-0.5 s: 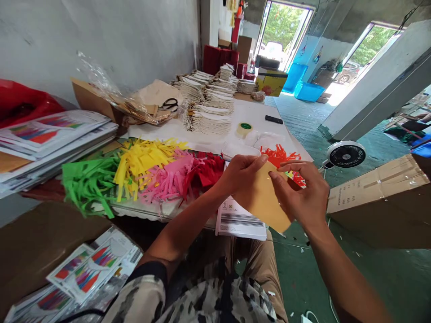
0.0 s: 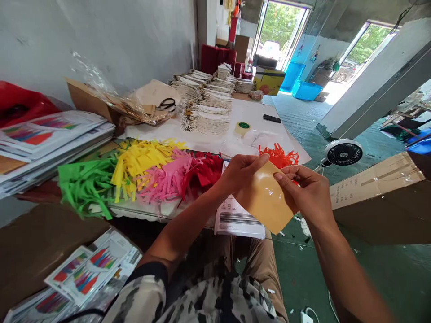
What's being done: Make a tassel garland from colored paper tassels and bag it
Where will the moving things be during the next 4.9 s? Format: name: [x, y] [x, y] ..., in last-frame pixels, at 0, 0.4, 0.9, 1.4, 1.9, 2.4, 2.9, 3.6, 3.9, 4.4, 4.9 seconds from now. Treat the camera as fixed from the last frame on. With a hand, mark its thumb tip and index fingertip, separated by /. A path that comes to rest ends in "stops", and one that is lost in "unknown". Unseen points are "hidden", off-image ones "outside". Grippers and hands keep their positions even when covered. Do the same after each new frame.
tan glossy sticker sheet: [265, 196] [265, 194] [262, 191] [264, 197] [266, 197] [265, 199] [262, 198] [263, 203] [259, 200] [260, 205] [261, 205]
left hand: [272, 156]/[258, 177] [273, 160]/[263, 174] [276, 169]/[259, 180] [277, 160]/[265, 179] [279, 161]/[265, 180] [275, 160]/[264, 179] [273, 164]/[261, 182] [274, 190]/[275, 189] [277, 189]/[276, 188] [280, 190]/[274, 194] [279, 187]/[274, 194]
right hand: [275, 175]/[277, 175] [278, 180]/[277, 176] [279, 178]/[277, 175] [279, 183]/[280, 179] [286, 183]/[288, 180] [288, 184]/[290, 178] [284, 185]/[283, 181] [279, 191]/[275, 187] [282, 191]/[279, 192] [279, 194]/[279, 194] [284, 196]/[283, 198]

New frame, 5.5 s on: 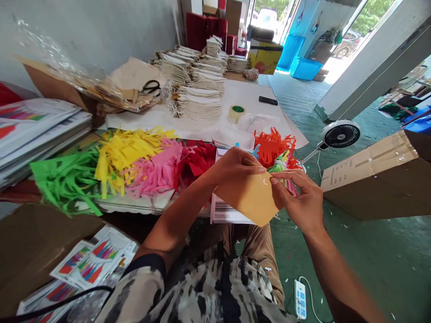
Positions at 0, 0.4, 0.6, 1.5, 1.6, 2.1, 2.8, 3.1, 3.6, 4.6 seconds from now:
tan glossy sticker sheet: [251, 195] [251, 195] [246, 170] [210, 143] stops
white printed garland package: [229, 209] [229, 209] [229, 209] [230, 186] [231, 188] [237, 195] [233, 193] [231, 194] [231, 197] [240, 176]
left hand: [268, 171]/[262, 176] [266, 167]/[259, 171] [247, 145]/[244, 149] [221, 155]/[213, 160] [223, 160]/[215, 160] [226, 168]/[226, 161] [236, 162]/[232, 164] [237, 163]/[233, 165] [236, 165]/[234, 167] [222, 179]/[217, 181]
right hand: [273, 179]/[272, 176] [274, 184]/[272, 182] [284, 185]/[287, 183] [242, 196]/[246, 181] unknown

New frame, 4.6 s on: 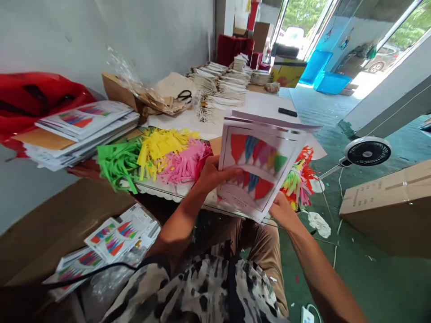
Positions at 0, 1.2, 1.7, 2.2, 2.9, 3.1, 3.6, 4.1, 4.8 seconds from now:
white printed garland package: [259, 167] [262, 207] [262, 229] [248, 219] [248, 166] [245, 167] [248, 168] [244, 166] [263, 170]
multicolored tassel bundle: [297, 183] [297, 183] [297, 183] [297, 183] [297, 183] [297, 183] [293, 185] [289, 187] [305, 204]
left hand: [242, 171]/[236, 174] [245, 182]/[247, 178] [246, 202]/[242, 190] [252, 190]/[255, 183] [274, 191]/[273, 179] [268, 191]/[267, 181] [268, 188]/[267, 188] [272, 193]/[272, 193] [284, 201]/[285, 199]
right hand: [262, 191]/[260, 186] [282, 206]/[279, 196] [286, 222]/[299, 207] [282, 228]/[287, 208] [311, 183]/[307, 170] [303, 174]/[293, 164] unknown

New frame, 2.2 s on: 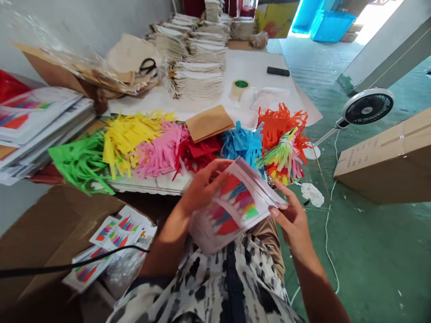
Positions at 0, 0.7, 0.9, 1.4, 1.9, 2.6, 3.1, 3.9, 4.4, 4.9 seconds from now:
white printed garland package: [232, 206] [229, 147] [228, 148] [230, 148] [226, 147] [247, 149] [254, 146] [277, 180] [268, 172] [265, 170]
multicolored tassel bundle: [283, 159] [283, 159] [283, 159] [281, 162] [278, 165] [295, 183] [290, 196] hidden hidden hidden
left hand: [232, 175]/[237, 166] [261, 171]/[260, 158] [256, 171]/[254, 160] [255, 167]/[254, 167] [259, 172]/[260, 172] [273, 180]/[274, 177] [248, 151]/[249, 153] [274, 185]/[272, 181] [267, 182]/[266, 176] [263, 180]/[264, 175]
right hand: [270, 210]/[275, 187] [302, 155]/[298, 141] [294, 146]/[283, 136] unknown

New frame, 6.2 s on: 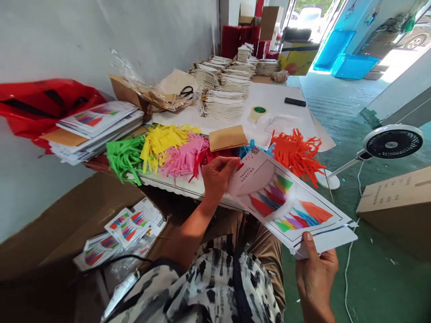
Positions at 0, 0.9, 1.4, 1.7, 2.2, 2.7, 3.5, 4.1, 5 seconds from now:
white printed garland package: [286, 202] [268, 202] [270, 208] [278, 217] [270, 205] [277, 216] [278, 201] [270, 225] [257, 214]
left hand: [240, 160]/[238, 160] [238, 172]/[240, 172] [236, 170]/[242, 170] [248, 170]/[255, 176] [234, 162]/[243, 168] [240, 170]/[248, 175] [250, 218]/[256, 181] [244, 234]/[249, 211] [241, 222]/[242, 210]
right hand: [307, 232]/[314, 225] [321, 223]/[342, 207] [305, 227]/[299, 221] unknown

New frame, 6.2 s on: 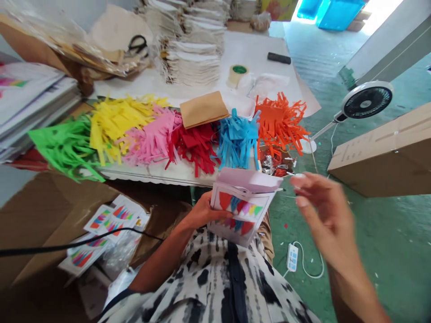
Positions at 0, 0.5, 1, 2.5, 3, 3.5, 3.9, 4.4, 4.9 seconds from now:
white printed garland package: [241, 206] [241, 221] [241, 217] [241, 223] [241, 225] [242, 224] [241, 221] [243, 221] [245, 222]
left hand: [234, 218]/[229, 207] [217, 201]/[213, 192] [223, 201]/[224, 185] [234, 192]/[236, 189] [233, 195]/[237, 192] [234, 195]/[240, 192] [231, 186]/[237, 191] [238, 191]/[232, 192] [243, 201]/[244, 200]
right hand: [293, 200]/[300, 177] [266, 214]/[279, 196] [268, 216]/[270, 201] [269, 203]/[267, 201] [270, 210]/[265, 205] [272, 209]/[268, 204] [268, 205]/[263, 200] [277, 206]/[267, 198] [277, 207]/[268, 198]

